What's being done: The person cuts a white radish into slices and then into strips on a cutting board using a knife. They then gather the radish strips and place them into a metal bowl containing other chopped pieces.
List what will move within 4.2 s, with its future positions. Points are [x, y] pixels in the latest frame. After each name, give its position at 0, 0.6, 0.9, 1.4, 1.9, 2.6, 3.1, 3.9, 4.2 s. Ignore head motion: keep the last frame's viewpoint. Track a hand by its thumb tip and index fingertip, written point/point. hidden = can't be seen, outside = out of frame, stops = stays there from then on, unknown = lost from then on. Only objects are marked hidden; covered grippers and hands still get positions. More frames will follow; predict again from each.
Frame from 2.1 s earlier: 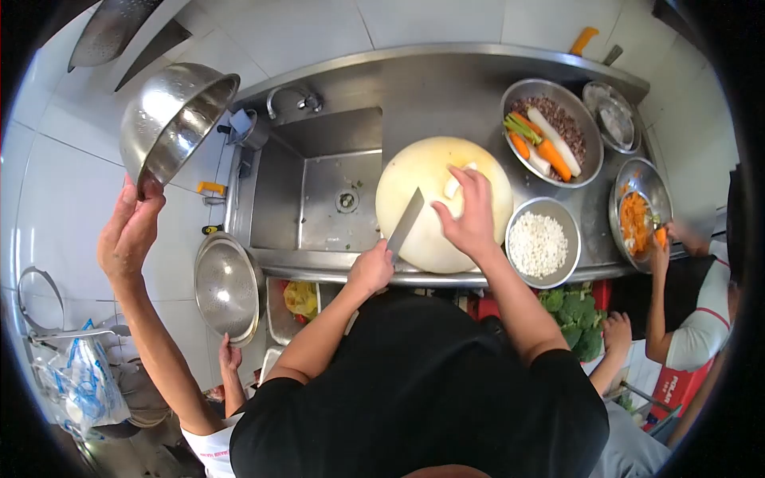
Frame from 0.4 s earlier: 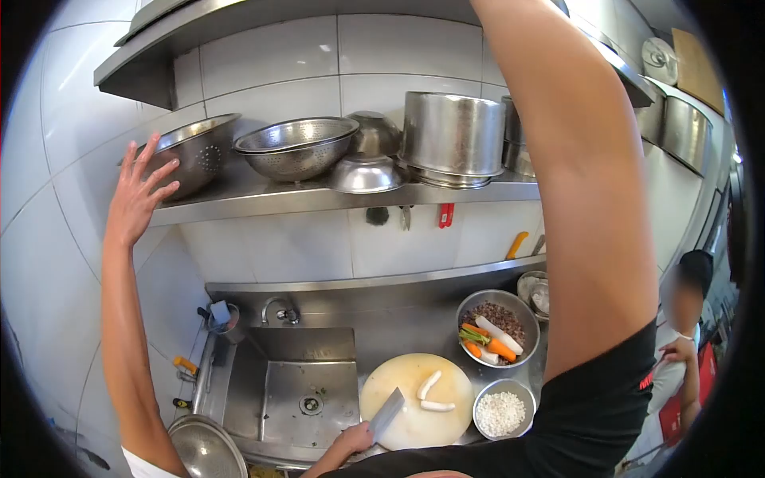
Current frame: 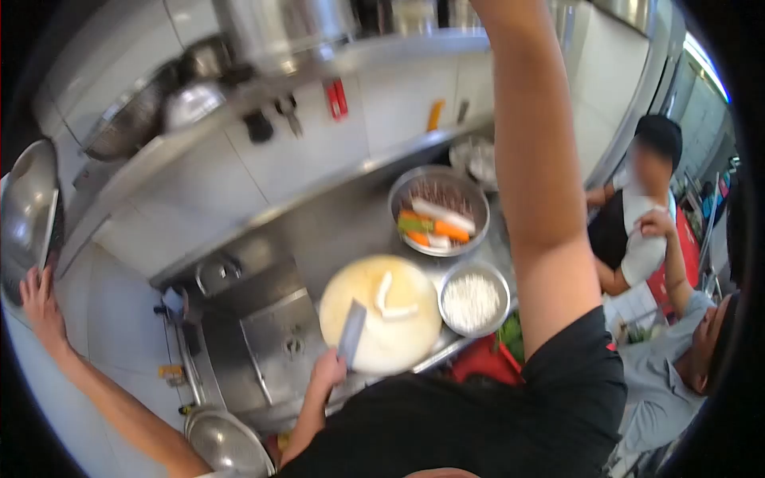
steel cleaver: hidden [343, 333] [342, 343] [354, 336] [387, 335] [394, 320] [397, 315] [393, 316] [381, 340]
peeled white radish piece: [400, 312] [398, 310] [396, 309] [392, 331] [392, 347] [399, 337] [400, 334] [397, 334] [393, 337]

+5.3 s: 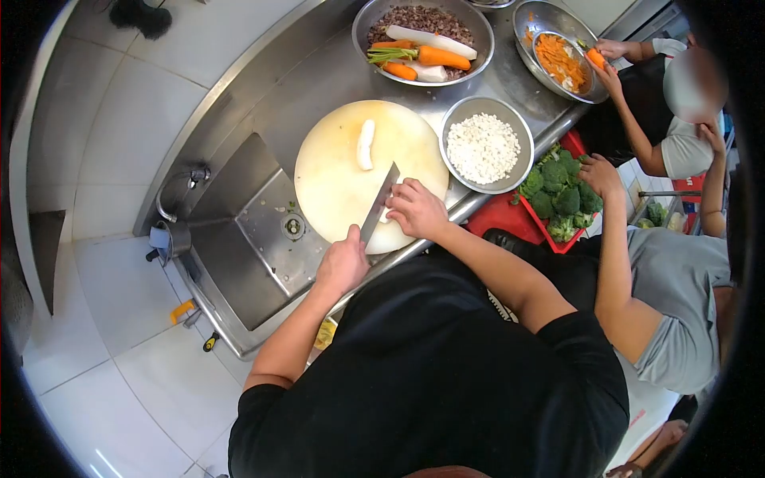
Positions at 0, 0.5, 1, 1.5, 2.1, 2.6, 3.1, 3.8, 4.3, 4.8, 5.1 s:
steel cleaver: [379, 204] [378, 213] [375, 213] [354, 200] [320, 239] [335, 251] [361, 231] [378, 215] [379, 214] [383, 215] [371, 239]
peeled white radish piece: [390, 208] [390, 209] [390, 210] [387, 210] [383, 216] [383, 219] [374, 238] [383, 235] stops
left hand: [362, 244]/[355, 238] [363, 250]/[356, 243] [359, 251]/[352, 245] [337, 247]/[332, 229] [307, 279]/[303, 258] [321, 284]/[317, 273] [345, 267]/[340, 257] [362, 255]/[355, 247] [363, 255]/[355, 248] [368, 254]/[359, 248] [356, 272]/[348, 265]
right hand: [391, 215]/[388, 204] [394, 213]/[391, 206] [396, 211]/[392, 205] [394, 222]/[385, 210] [342, 186]/[347, 182] [397, 204]/[388, 200] [384, 230]/[380, 227] [391, 228]/[386, 225] [396, 227]/[388, 224] stops

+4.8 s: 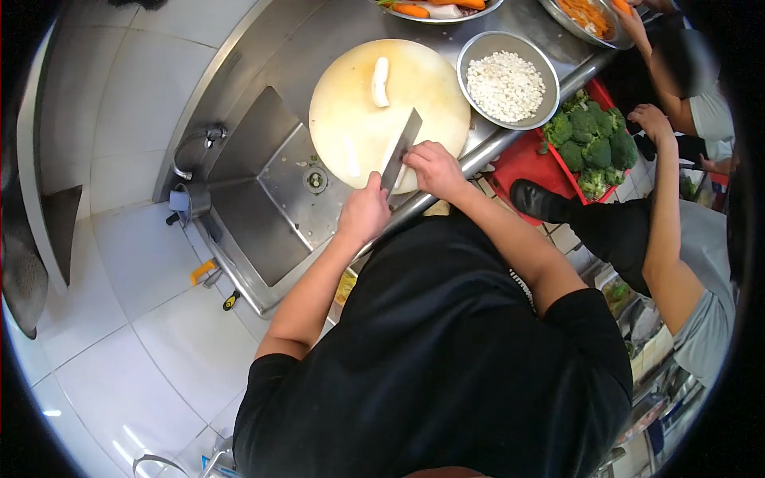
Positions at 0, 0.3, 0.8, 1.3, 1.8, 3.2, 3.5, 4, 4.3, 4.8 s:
steel cleaver: [400, 152] [388, 176] [396, 165] [384, 143] [389, 172] [371, 192] [322, 173] [347, 155] [400, 168] [392, 173]
peeled white radish piece: [403, 172] [403, 174] [404, 172] [399, 171] [399, 177] [401, 144] [381, 181] [371, 171] [418, 148] [412, 166]
left hand: [385, 193]/[375, 187] [372, 212]/[364, 205] [382, 202]/[372, 196] [371, 179]/[363, 175] [372, 208]/[366, 201] [339, 226]/[338, 206] [316, 213]/[312, 208] [338, 194]/[335, 189] [384, 200]/[379, 194] [376, 216]/[369, 209]
right hand: [417, 166]/[407, 161] [417, 165]/[407, 161] [418, 165]/[407, 160] [409, 169]/[405, 164] [407, 172]/[403, 168] [410, 143]/[404, 136] [397, 185]/[391, 173] [399, 134]/[398, 127] [427, 157]/[418, 149] [416, 173]/[416, 169]

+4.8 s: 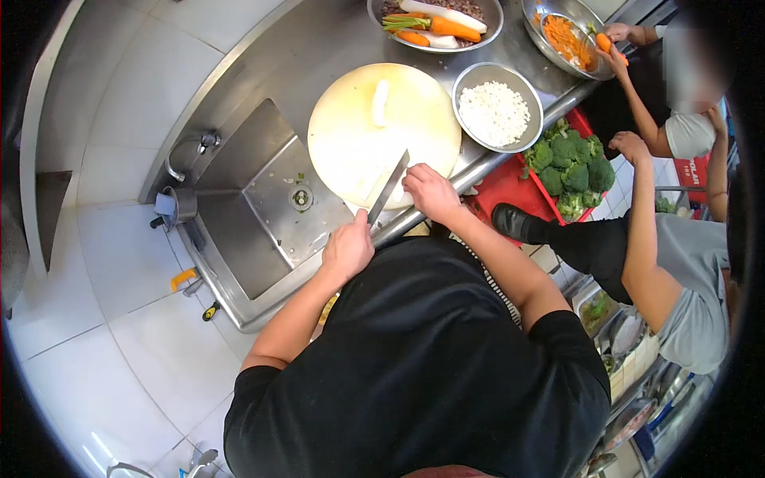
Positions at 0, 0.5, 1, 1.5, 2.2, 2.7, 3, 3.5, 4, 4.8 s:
steel cleaver: [387, 189] [397, 184] [394, 179] [388, 208] [400, 200] [385, 187] [392, 179] [400, 178] [399, 189] [386, 201]
left hand: [369, 228]/[362, 222] [378, 224]/[371, 218] [368, 213]/[369, 198] [364, 241]/[371, 218] [381, 224]/[375, 219] [365, 216]/[360, 210] [372, 220]/[365, 213] [378, 218]/[371, 210] [379, 224]/[370, 217] [365, 236]/[371, 209]
right hand: [409, 190]/[409, 186] [412, 190]/[410, 188] [411, 177]/[413, 173] [398, 173]/[394, 166] [373, 183]/[366, 181] [410, 194]/[404, 191] [406, 195]/[407, 190] [413, 191]/[410, 188] [416, 192]/[413, 188] [392, 175]/[395, 166]

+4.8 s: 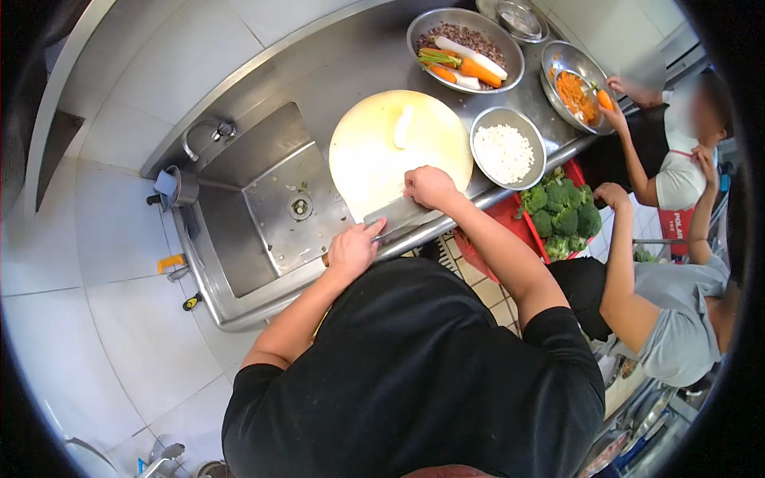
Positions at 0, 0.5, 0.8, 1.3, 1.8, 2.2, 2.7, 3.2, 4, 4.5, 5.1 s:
steel cleaver: [399, 216] [411, 214] [398, 199] [409, 194] [412, 199] [414, 199] [418, 197] [413, 204] [410, 222] [406, 199] [416, 198]
peeled white radish piece: hidden hidden [423, 177] [415, 205] [419, 205] hidden hidden hidden hidden [411, 190] [424, 206]
left hand: [375, 246]/[384, 222] [388, 234]/[385, 226] [382, 222]/[374, 217] [387, 226]/[381, 218] [387, 231]/[381, 224] [392, 231]/[386, 223] [397, 228]/[388, 222] [386, 235]/[395, 213] [395, 237]/[395, 224] [392, 222]/[385, 215] [392, 227]/[387, 220]
right hand: [407, 194]/[410, 186] [389, 165]/[384, 153] [417, 186]/[424, 164] [419, 207]/[418, 201] [425, 201]/[426, 197] [433, 200]/[428, 196] [432, 198]/[430, 197] [441, 178]/[448, 171] [382, 170]/[377, 163] [423, 192]/[419, 186] [431, 210]/[432, 204]

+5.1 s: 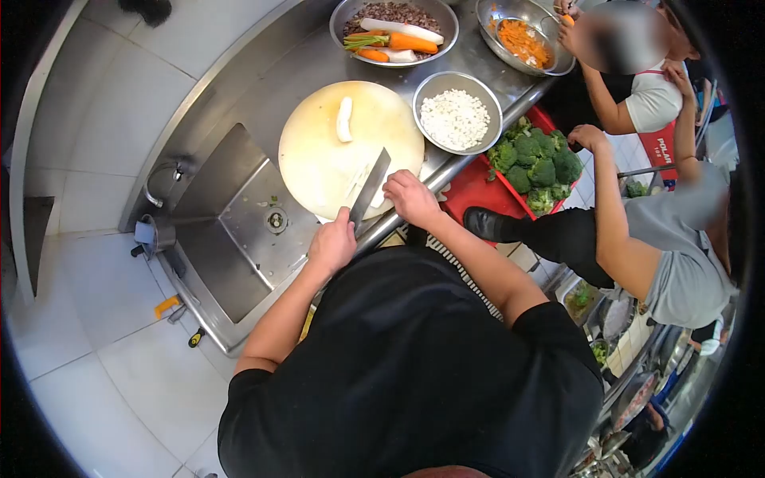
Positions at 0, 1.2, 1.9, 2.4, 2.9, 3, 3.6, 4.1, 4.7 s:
steel cleaver: [368, 189] [374, 195] [350, 199] [357, 213] [358, 186] stops
peeled white radish piece: [380, 195] [385, 196] hidden hidden [374, 171] [387, 184] [380, 191] [384, 185] hidden
left hand: [351, 225]/[345, 218] [359, 228]/[350, 223] [337, 232]/[340, 205] [351, 235]/[351, 220] [347, 214]/[340, 206] [345, 214]/[338, 204] [352, 219]/[342, 207] stops
right hand: [388, 197]/[388, 190] [391, 194]/[389, 191] [338, 157]/[344, 146] [316, 178]/[320, 153] [370, 175]/[373, 156] [382, 187]/[386, 172] [381, 195]/[388, 184] [412, 127]/[424, 111] [349, 37]/[346, 40]

